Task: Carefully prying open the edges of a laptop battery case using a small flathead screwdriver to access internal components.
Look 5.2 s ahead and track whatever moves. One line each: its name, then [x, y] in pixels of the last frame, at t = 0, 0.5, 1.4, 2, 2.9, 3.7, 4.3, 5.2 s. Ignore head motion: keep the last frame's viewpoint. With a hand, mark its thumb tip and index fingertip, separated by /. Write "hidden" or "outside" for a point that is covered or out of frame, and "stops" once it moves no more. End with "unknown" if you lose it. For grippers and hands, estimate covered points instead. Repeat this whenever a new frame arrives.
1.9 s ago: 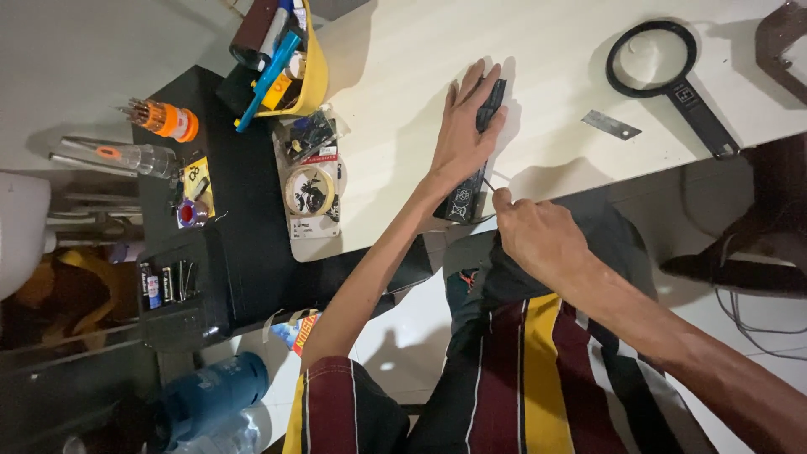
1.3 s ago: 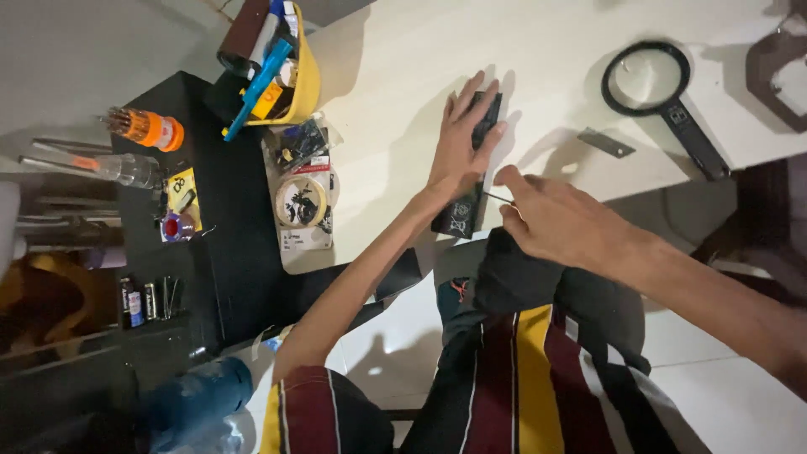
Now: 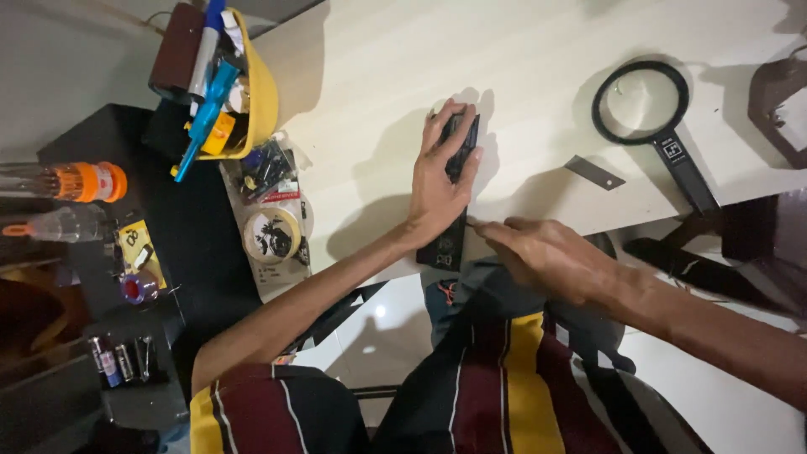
black laptop battery: [451, 192] [452, 192] [457, 192] [458, 191] [459, 190] [462, 192] [476, 198] [475, 197]
small amber-handled flathead screwdriver: [489, 227] [493, 230] [501, 233] [500, 231] [501, 233] [503, 241] [515, 248] [499, 245]
left hand: [477, 146]/[474, 104] [477, 146]/[474, 103] [481, 145]/[480, 105] [480, 145]/[479, 104] [479, 143]/[478, 102] [479, 146]/[480, 105] [499, 156]/[499, 116] [499, 154]/[503, 111]
right hand: [497, 246]/[475, 238] [494, 248]/[483, 242] [492, 240]/[481, 231] [493, 239]/[480, 246] [495, 247]/[483, 231] [498, 255]/[486, 235] [519, 265]/[504, 236] [528, 272]/[494, 251]

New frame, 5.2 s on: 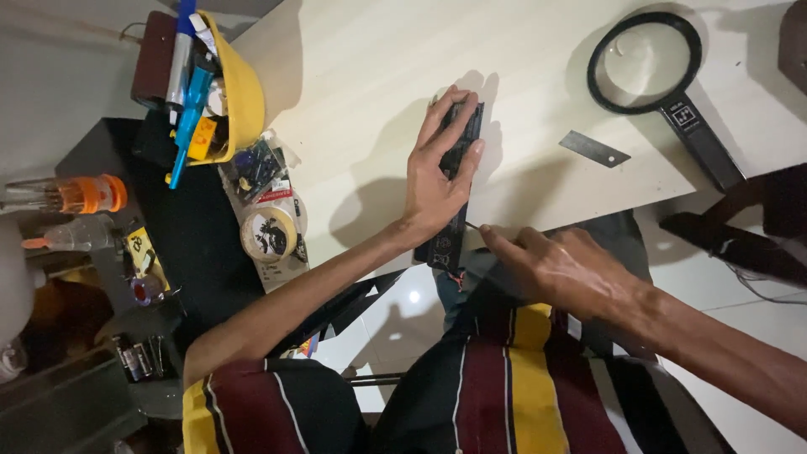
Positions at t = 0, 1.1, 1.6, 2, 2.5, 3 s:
small amber-handled flathead screwdriver: [489, 236] [489, 241] [498, 247] stops
right hand: [522, 264]/[484, 243] [511, 266]/[484, 232] [499, 268]/[485, 238] stops

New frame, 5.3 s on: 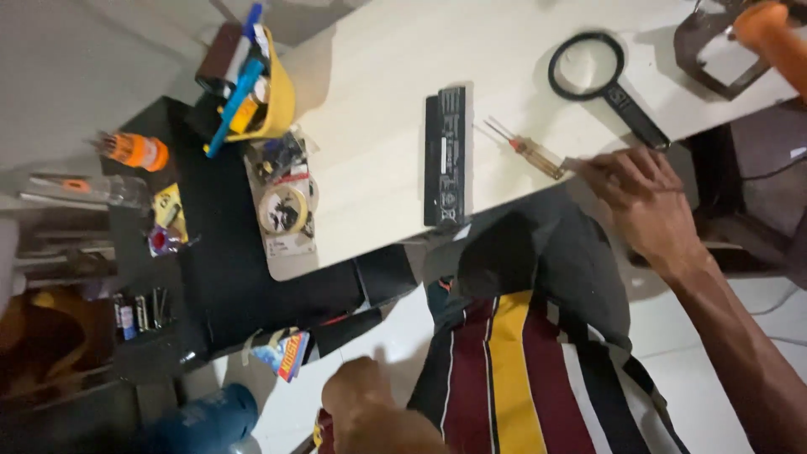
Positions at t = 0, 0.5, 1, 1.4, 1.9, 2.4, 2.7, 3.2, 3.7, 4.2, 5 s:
black laptop battery: [446, 156] [445, 156] [427, 153] [393, 169] [393, 171] [390, 179] stops
metal cutter blade: [580, 166] [547, 186] [517, 190] [501, 200] [471, 200] [433, 205] [422, 205] [418, 202] [415, 202] [415, 202] [422, 205]
right hand: [605, 185]/[575, 161] [546, 198]/[546, 186] [519, 200]/[520, 182] [497, 197]/[494, 193] [464, 206]/[468, 193] [435, 205]/[434, 195] [423, 207]/[423, 199] [419, 203]/[418, 191] [416, 202]/[415, 193] [419, 204]/[417, 192] [425, 208]/[423, 196]

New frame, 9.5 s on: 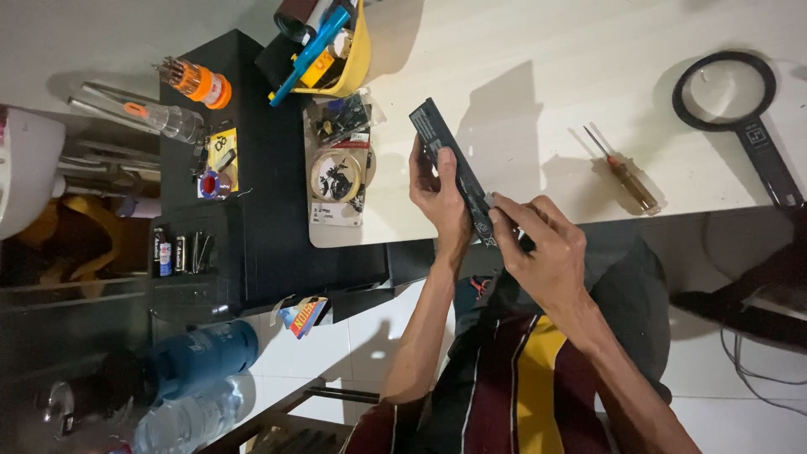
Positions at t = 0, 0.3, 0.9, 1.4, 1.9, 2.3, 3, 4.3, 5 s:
metal cutter blade: [490, 202] [508, 204] [501, 212] [497, 210] [496, 207] [496, 207] [495, 207] [506, 218] [518, 237]
right hand: [496, 210]/[494, 197] [512, 211]/[513, 196] [505, 221]/[506, 206] [502, 218]/[501, 204] [500, 214]/[506, 194] [498, 219]/[501, 201] [499, 218]/[500, 200] [510, 231]/[503, 217] [519, 249]/[515, 236]

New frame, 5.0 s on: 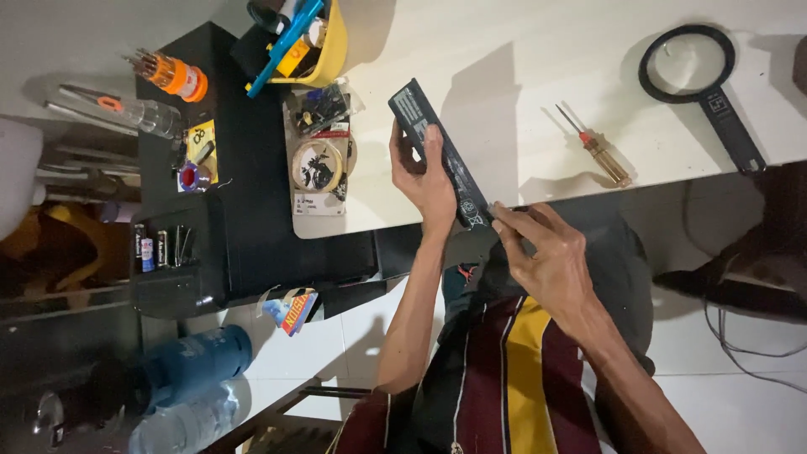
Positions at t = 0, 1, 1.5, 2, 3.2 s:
metal cutter blade: [493, 211] [502, 213] [490, 199] [477, 189] [481, 187]
right hand: [496, 223]/[490, 210] [501, 224]/[500, 206] [493, 212]/[493, 198] [481, 197]/[480, 183] [487, 200]/[480, 185]

